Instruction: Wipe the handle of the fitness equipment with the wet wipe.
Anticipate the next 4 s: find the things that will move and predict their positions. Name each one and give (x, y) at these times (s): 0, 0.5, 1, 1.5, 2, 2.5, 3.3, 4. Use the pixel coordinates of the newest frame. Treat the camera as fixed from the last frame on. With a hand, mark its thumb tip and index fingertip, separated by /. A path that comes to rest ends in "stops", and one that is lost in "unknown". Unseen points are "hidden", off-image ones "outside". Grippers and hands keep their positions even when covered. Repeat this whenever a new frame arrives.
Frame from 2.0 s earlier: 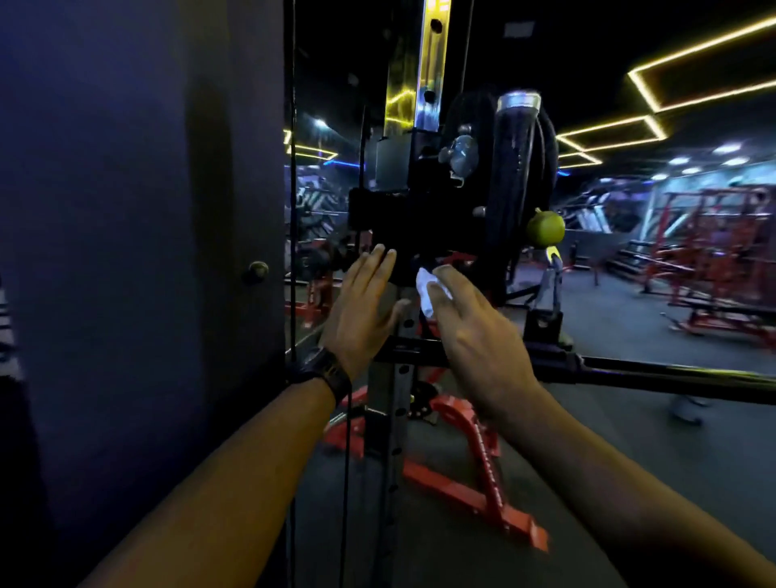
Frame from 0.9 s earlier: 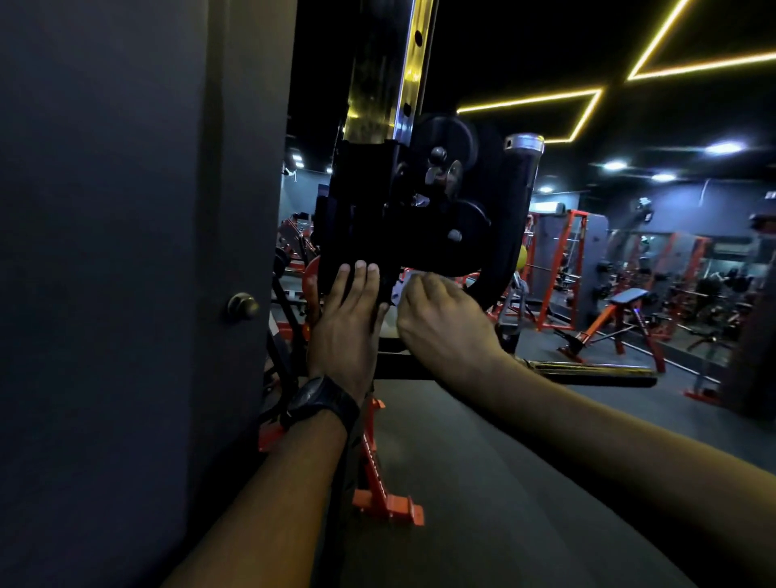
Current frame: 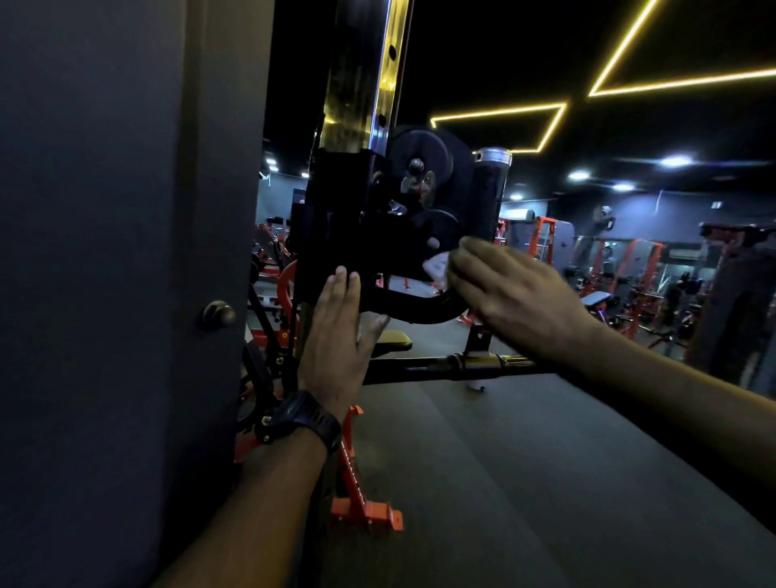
white wet wipe: (438, 268) (446, 238) (460, 181) (484, 202) (502, 238) (494, 233) (422, 332) (383, 322)
left hand: (384, 313)/(350, 269) (384, 310)/(346, 266) (385, 311)/(348, 266) (382, 314)/(348, 268) (381, 315)/(346, 269) (381, 317)/(346, 270) (355, 314)/(341, 271) (339, 329)/(340, 274)
right hand: (469, 283)/(454, 267) (483, 263)/(464, 235) (497, 240)/(478, 187) (489, 235)/(497, 193) (499, 226)/(473, 241) (496, 252)/(495, 230) (413, 331)/(411, 324) (382, 323)/(375, 317)

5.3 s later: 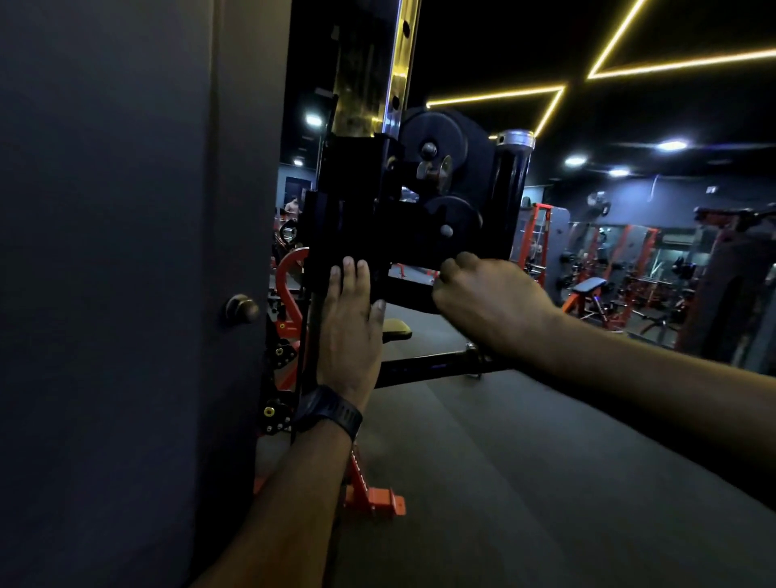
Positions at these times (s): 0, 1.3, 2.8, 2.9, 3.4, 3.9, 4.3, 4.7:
white wet wipe: hidden hidden (412, 321) (409, 316) (451, 281) (512, 262) (520, 234) (543, 173)
left hand: (376, 298)/(353, 258) (365, 300)/(353, 254) (366, 302)/(355, 258) (367, 302)/(355, 258) (373, 297)/(355, 257) (379, 295)/(355, 257) (385, 294)/(357, 255) (388, 289)/(359, 251)
right hand: (446, 291)/(439, 285) (455, 263)/(450, 257) (420, 310)/(425, 296) (413, 305)/(424, 285) (459, 307)/(463, 282) (499, 278)/(487, 259) (524, 227)/(506, 212) (544, 183)/(521, 176)

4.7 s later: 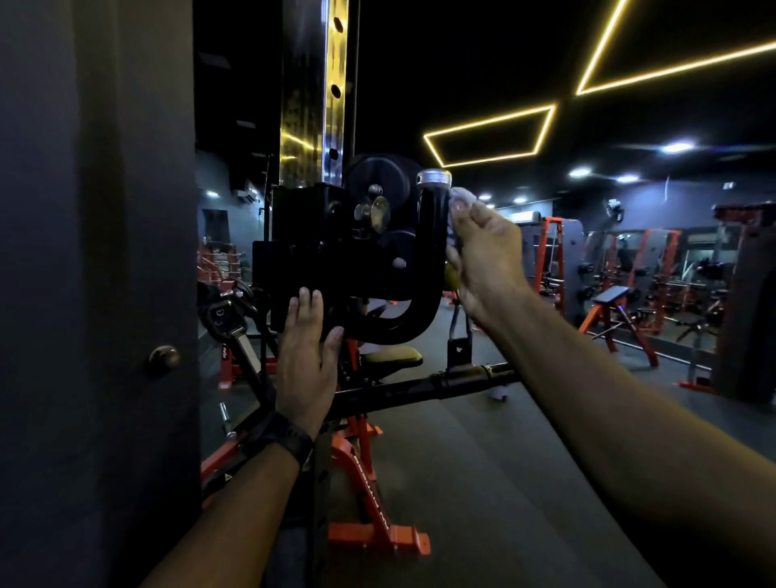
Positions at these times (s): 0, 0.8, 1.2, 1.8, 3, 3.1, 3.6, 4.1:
white wet wipe: (460, 202) (444, 316) (348, 358) (749, 561) outside outside outside outside
left hand: (339, 322)/(312, 289) (330, 354)/(310, 314) (322, 389)/(312, 352) (617, 547)/(593, 489) outside outside outside outside
right hand: (461, 211)/(440, 207) (438, 325)/(423, 311) (358, 362)/(348, 367) outside/(764, 546) outside outside outside outside

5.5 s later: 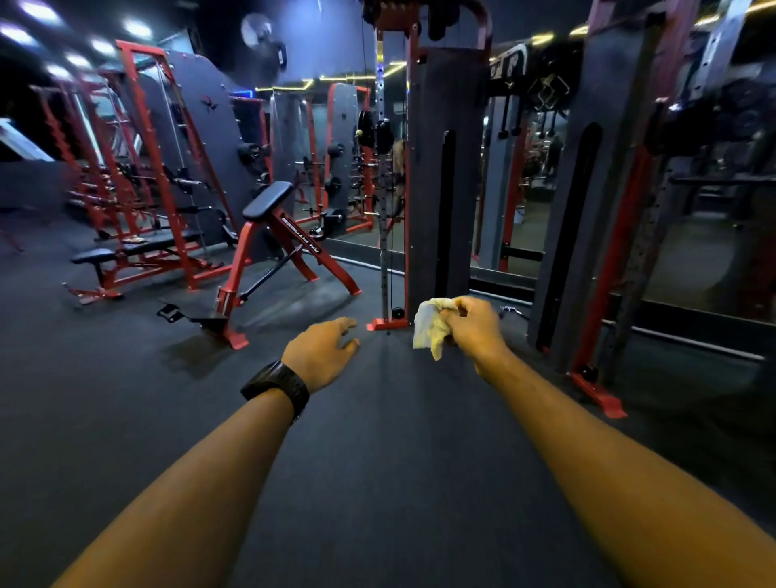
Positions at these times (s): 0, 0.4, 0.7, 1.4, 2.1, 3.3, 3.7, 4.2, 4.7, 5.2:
white wet wipe: (433, 325) (384, 252) (369, 214) (368, 185) (377, 162) (382, 150) stops
left hand: (356, 334)/(354, 316) (340, 255)/(339, 248) (336, 218)/(336, 214) (349, 188)/(349, 185) (370, 164)/(373, 156) (380, 156)/(378, 144) stops
right hand: (442, 308)/(436, 310) (388, 244)/(385, 240) (377, 212)/(370, 206) (373, 182)/(367, 178) (378, 160)/(378, 159) (381, 154)/(382, 150) stops

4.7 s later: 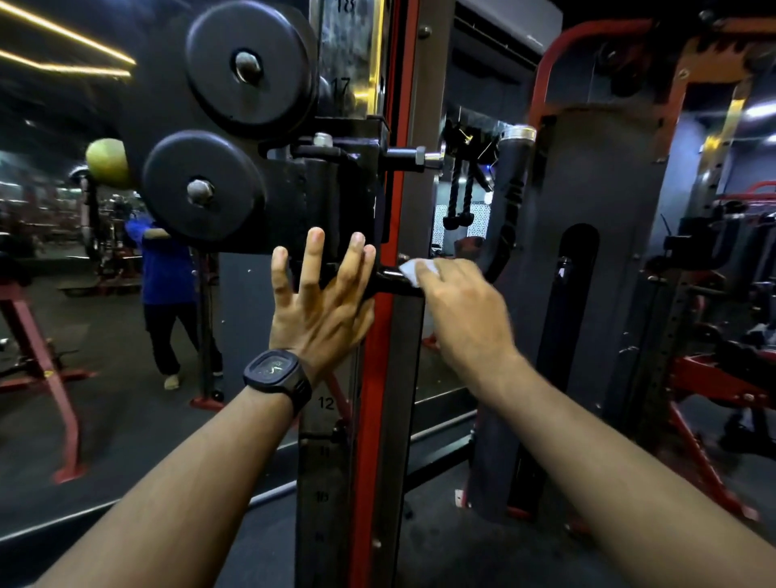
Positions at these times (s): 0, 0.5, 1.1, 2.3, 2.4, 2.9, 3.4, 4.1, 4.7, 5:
white wet wipe: (416, 270) (437, 277) (414, 288) (441, 274) (450, 273) (477, 237) (484, 210) (499, 195) (507, 182) (518, 188)
left hand: (370, 292)/(362, 242) (370, 289)/(361, 245) (368, 280)/(357, 238) (368, 283)/(360, 243) (370, 283)/(362, 243) (370, 283)/(362, 243) (371, 283)/(363, 244) (368, 282)/(361, 241) (371, 260)/(360, 211) (371, 253)/(362, 202)
right hand: (429, 296)/(423, 277) (460, 290)/(446, 282) (448, 290)/(435, 294) (470, 278)/(455, 272) (485, 269)/(477, 267) (503, 224)/(489, 215) (503, 206)/(491, 192) (522, 204)/(523, 180) (521, 196)/(520, 186) (531, 209)/(532, 171)

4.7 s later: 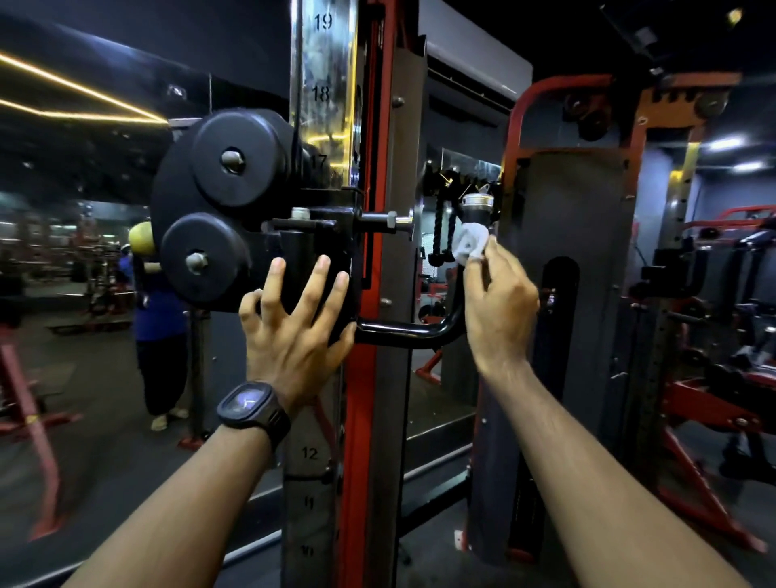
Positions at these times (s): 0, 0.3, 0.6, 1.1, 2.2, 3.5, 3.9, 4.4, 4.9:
white wet wipe: (469, 242) (479, 248) (482, 252) (477, 314) (395, 296) hidden hidden (448, 216) (495, 241)
right hand: (481, 256)/(481, 245) (492, 266)/(490, 232) (493, 273)/(490, 249) (474, 332)/(464, 321) (403, 309)/(396, 299) (460, 311)/(459, 316) (454, 274)/(455, 278) (468, 237)/(462, 235) (493, 258)/(491, 229)

